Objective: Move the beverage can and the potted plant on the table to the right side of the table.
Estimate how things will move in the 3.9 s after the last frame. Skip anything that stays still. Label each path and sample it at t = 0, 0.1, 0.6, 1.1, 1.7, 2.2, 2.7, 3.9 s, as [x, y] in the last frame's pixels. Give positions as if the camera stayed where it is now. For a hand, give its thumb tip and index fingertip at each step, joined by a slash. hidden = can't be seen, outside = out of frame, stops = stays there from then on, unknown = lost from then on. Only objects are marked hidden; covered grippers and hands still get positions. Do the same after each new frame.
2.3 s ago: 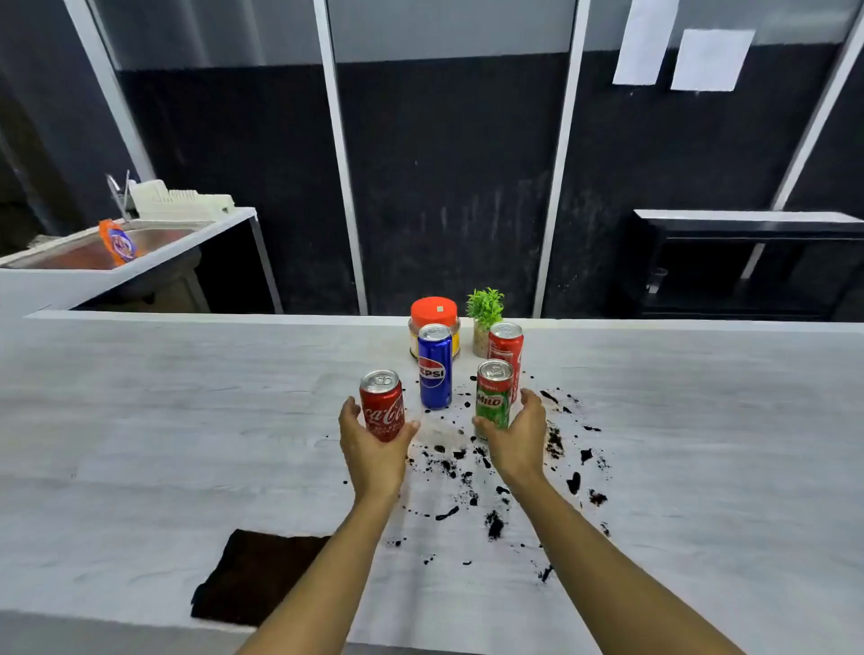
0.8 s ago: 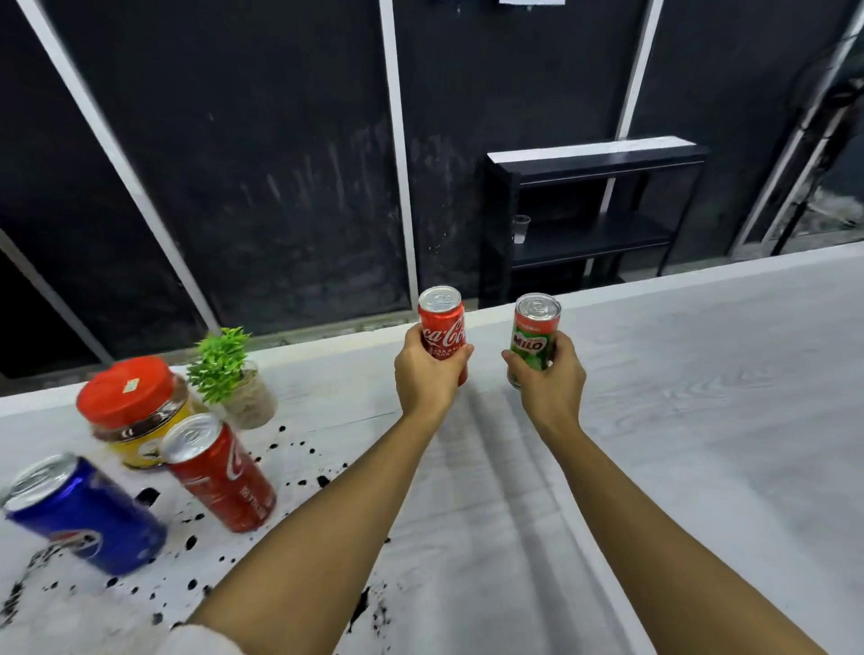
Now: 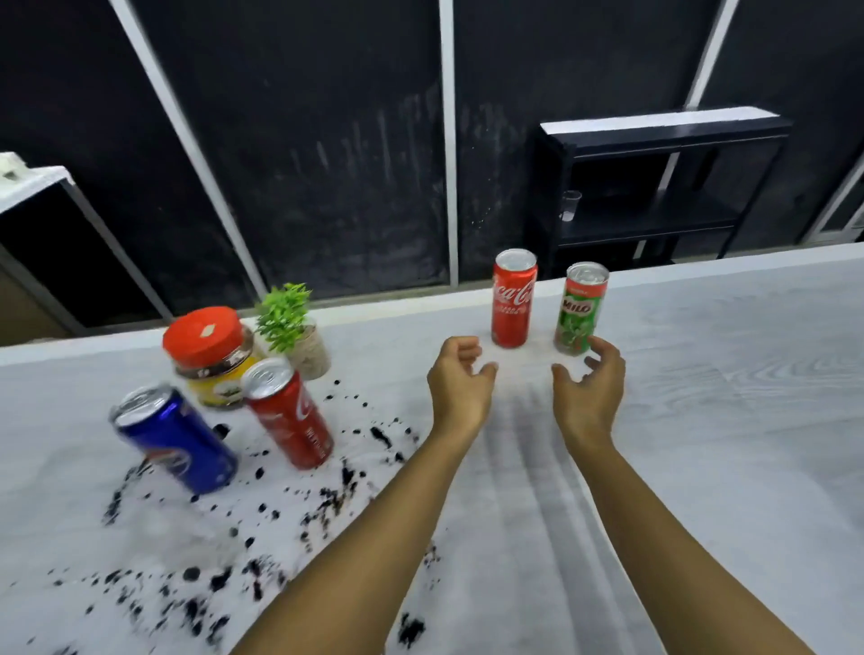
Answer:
blue Pepsi can: [175, 439] [175, 439] [175, 439] [190, 420] [478, 341] [541, 336] stops
red Coca-Cola can: [288, 413] [288, 413] [288, 413] [289, 413] [578, 386] [616, 386] [609, 395] [609, 395]
jar with red lid and yellow label: [216, 357] [216, 357] [216, 357] [216, 357] [216, 357] [216, 357] [216, 357] [225, 341]
small potted green plant: [294, 331] [294, 331] [294, 331] [294, 331] [294, 331] [294, 331] [294, 331] [319, 318]
left hand: [490, 369]/[472, 347] [457, 402]/[448, 385] [200, 475]/[138, 466] [228, 445]/[184, 426] [510, 370]/[468, 338] [565, 370]/[527, 331] [408, 373]/[389, 357] [263, 352]/[192, 329]
right hand: [553, 370]/[583, 344] [511, 406]/[524, 378] [250, 463]/[322, 400] [257, 442]/[304, 399] [546, 398]/[597, 372] [583, 402]/[638, 376] [494, 429]/[518, 402] [292, 349]/[326, 325]

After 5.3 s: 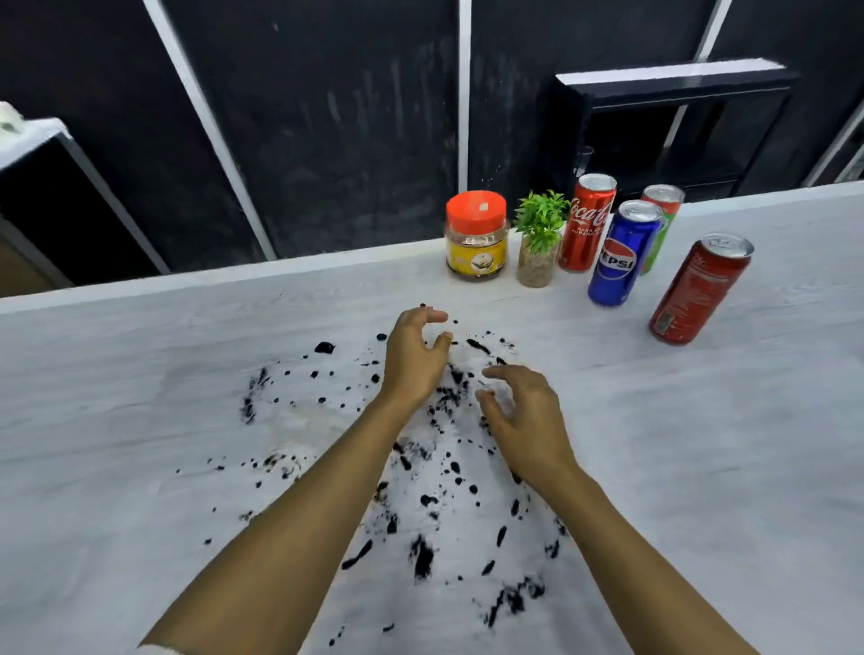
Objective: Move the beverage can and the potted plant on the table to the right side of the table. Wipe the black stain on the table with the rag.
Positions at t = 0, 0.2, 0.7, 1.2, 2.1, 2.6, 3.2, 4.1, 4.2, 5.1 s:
dark brown rag: hidden outside outside outside [144, 580] [217, 525] [168, 516] [297, 437] [243, 405] [278, 356]
left hand: [447, 331]/[446, 317] [411, 409]/[418, 397] outside outside/[183, 636] [191, 552]/[154, 533] [212, 538]/[202, 510] [199, 491]/[174, 474] [292, 423]/[291, 391] [239, 411]/[245, 381] [318, 340]/[307, 327]
right hand: [480, 391]/[483, 372] [431, 498]/[431, 471] outside/[353, 612] outside/[356, 608] [571, 455]/[585, 416] [558, 430]/[569, 393] [550, 413]/[557, 385] [530, 381]/[537, 362] [531, 374]/[538, 360] [562, 376]/[565, 342]

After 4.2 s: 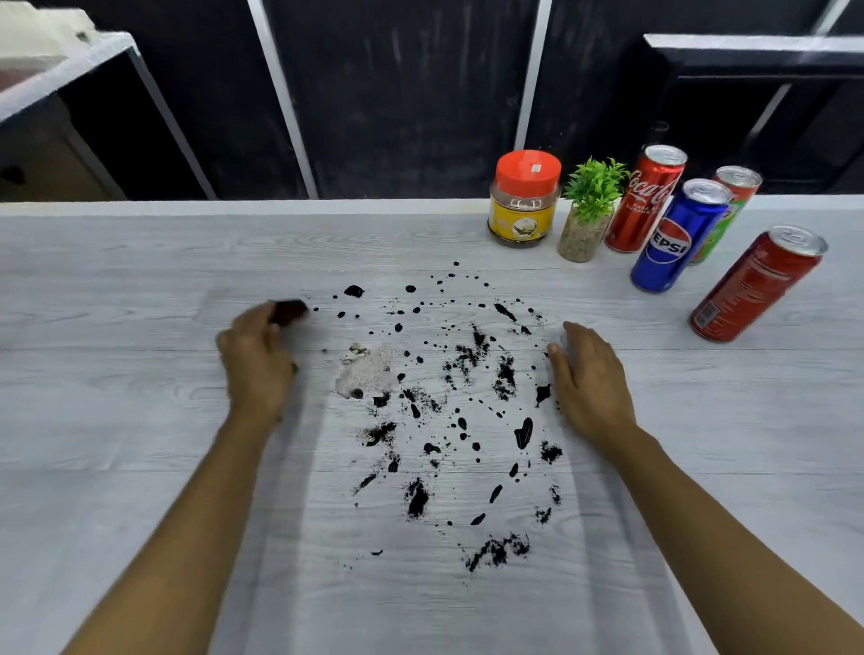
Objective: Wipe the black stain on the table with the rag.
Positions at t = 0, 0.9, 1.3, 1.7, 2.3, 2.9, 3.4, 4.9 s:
dark brown rag: [274, 330] [310, 290] [412, 297] [454, 304] [458, 274] [414, 310] [389, 330] [343, 341]
left hand: [269, 334]/[278, 308] [351, 281]/[342, 268] [410, 287]/[416, 268] [479, 312]/[486, 283] [488, 276]/[493, 251] [426, 300]/[436, 284] [404, 315]/[410, 304] [363, 326]/[357, 314]
right hand: [555, 344]/[565, 332] [587, 351]/[597, 319] [609, 359]/[607, 330] [608, 360]/[604, 329] [600, 355]/[596, 328] [599, 362]/[595, 337] [596, 365]/[592, 341] [590, 381]/[591, 354]

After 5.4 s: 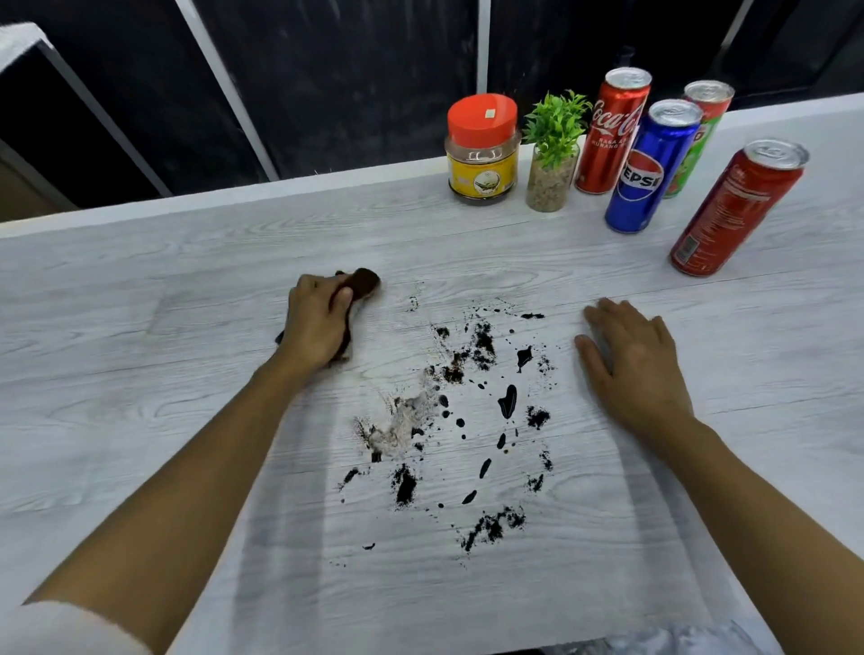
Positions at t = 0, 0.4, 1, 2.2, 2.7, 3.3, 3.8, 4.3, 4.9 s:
dark brown rag: [333, 308] [418, 302] [335, 336] [481, 288] [460, 280] [541, 418] [508, 404] [581, 369] [596, 420]
left hand: [345, 286]/[355, 275] [438, 294]/[444, 273] [354, 327]/[354, 309] [503, 279]/[517, 266] [484, 264]/[500, 253] [535, 371]/[550, 350] [270, 456]/[271, 425] [264, 456]/[262, 426] [263, 454]/[262, 425]
right hand: [585, 339]/[592, 310] [586, 338]/[592, 309] [587, 339]/[594, 309] [581, 348]/[586, 318] [623, 365]/[617, 329] [598, 376]/[585, 344] [511, 422]/[497, 384] [581, 359]/[578, 329] [598, 397]/[602, 375]

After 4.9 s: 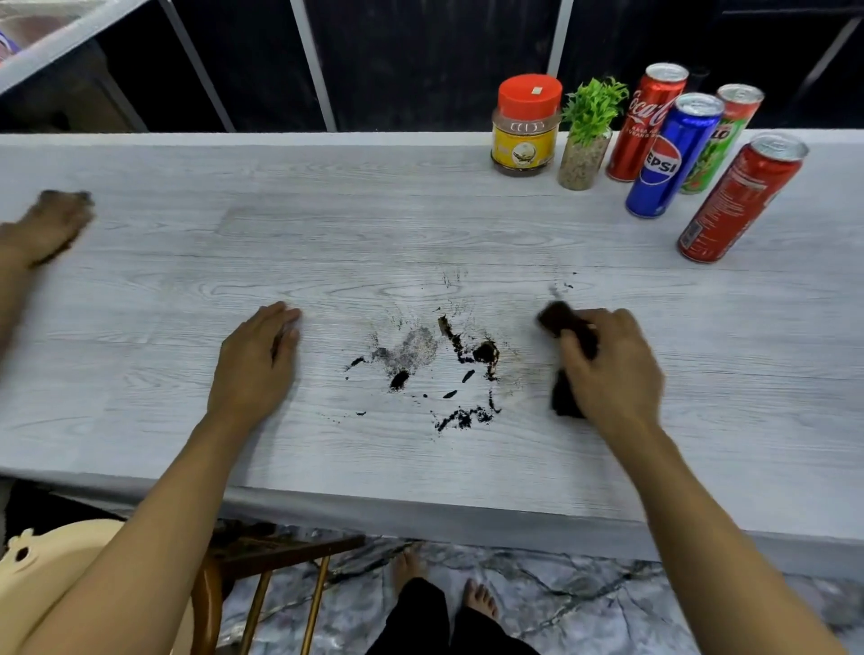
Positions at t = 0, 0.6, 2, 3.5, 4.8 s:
dark brown rag: [571, 354] [537, 382] [589, 313] [454, 336] [415, 397]
left hand: [291, 332]/[294, 312] [287, 333]/[293, 313] [298, 320]/[297, 295] [299, 320]/[299, 296] [281, 328]/[288, 306]
right hand: [576, 332]/[584, 318] [526, 367]/[543, 330] [571, 304]/[597, 288] [456, 318]/[437, 292] [406, 422]/[415, 353]

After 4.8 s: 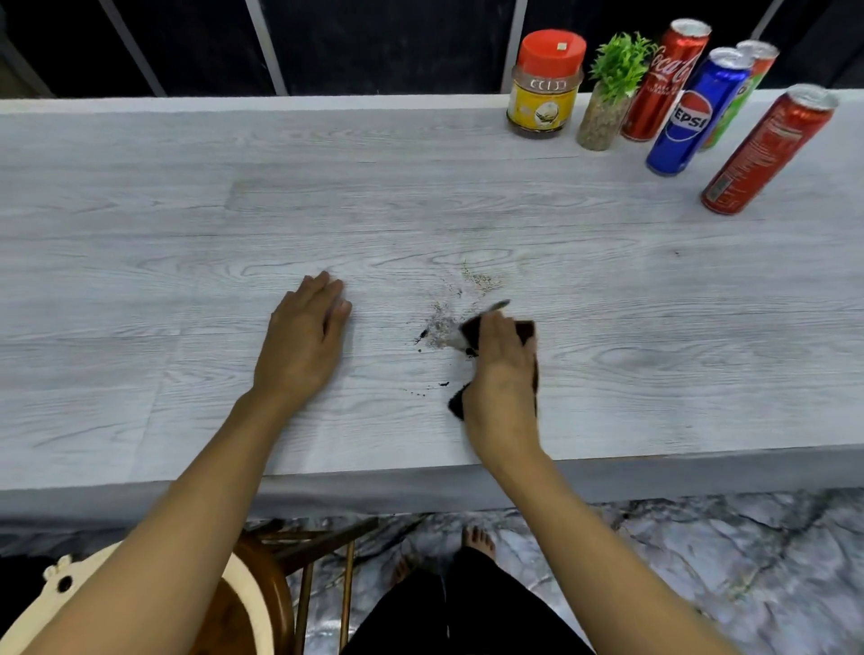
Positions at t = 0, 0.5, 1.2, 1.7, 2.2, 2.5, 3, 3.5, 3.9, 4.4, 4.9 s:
dark brown rag: [494, 362] [513, 268] [470, 326] [444, 361] [485, 290] [403, 303] [455, 364] [339, 363] [364, 370] [318, 328] [303, 371]
left hand: [342, 304]/[338, 281] [328, 315]/[321, 285] [322, 314]/[320, 287] [322, 310]/[320, 289] [302, 322]/[302, 290] [299, 326]/[298, 291] [273, 333]/[281, 309] [244, 327]/[258, 311] [222, 344]/[230, 323] [197, 339]/[220, 329] [196, 341]/[220, 334]
right hand: [487, 387]/[490, 318] [517, 270]/[503, 255] [479, 306]/[454, 288] [436, 379]/[431, 323] [472, 278]/[470, 267] [401, 297]/[380, 276] [445, 353]/[437, 320] [352, 359]/[328, 317] [358, 376]/[358, 327] [327, 328]/[294, 304] [293, 353]/[271, 331]

